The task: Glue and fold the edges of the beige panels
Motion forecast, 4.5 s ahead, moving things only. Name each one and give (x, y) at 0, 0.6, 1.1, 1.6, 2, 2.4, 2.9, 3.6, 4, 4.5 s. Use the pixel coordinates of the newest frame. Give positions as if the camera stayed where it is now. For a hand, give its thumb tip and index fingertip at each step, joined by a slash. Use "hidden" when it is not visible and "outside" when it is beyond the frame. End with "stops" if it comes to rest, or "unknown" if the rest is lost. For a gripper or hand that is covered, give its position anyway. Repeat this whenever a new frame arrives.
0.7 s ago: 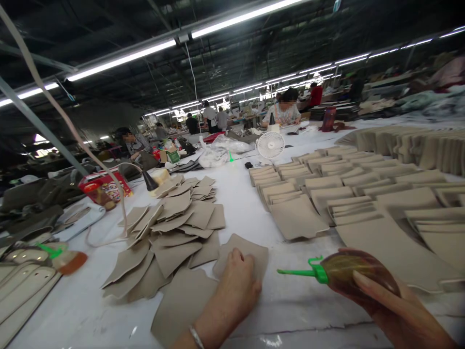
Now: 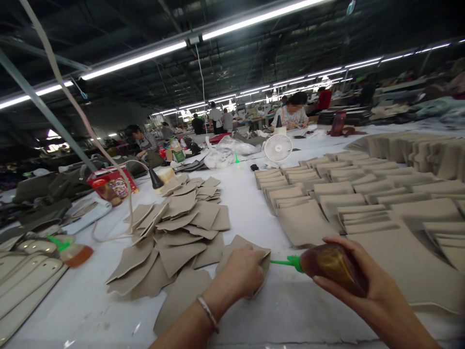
amber glue bottle with green nozzle: (328, 267) (315, 255) (318, 264) (318, 265) (317, 278) (316, 296) (323, 277) (318, 265) (322, 264) (323, 265)
right hand: (315, 272)/(324, 241) (306, 262)/(310, 238) (308, 265)/(312, 243) (309, 271)/(314, 249) (308, 280)/(311, 256) (311, 294)/(311, 266) (312, 283)/(319, 259) (311, 268)/(317, 247) (312, 268)/(321, 247) (315, 269)/(324, 247)

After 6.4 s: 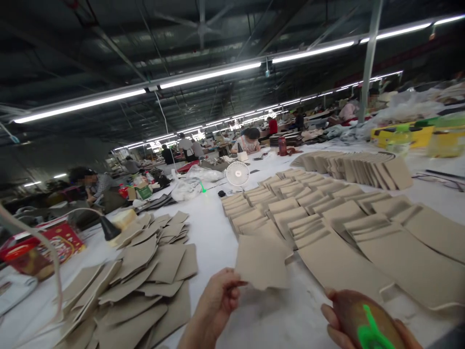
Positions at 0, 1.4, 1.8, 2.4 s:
left hand: (242, 277)/(237, 277) outside/(135, 329) outside outside/(247, 328)

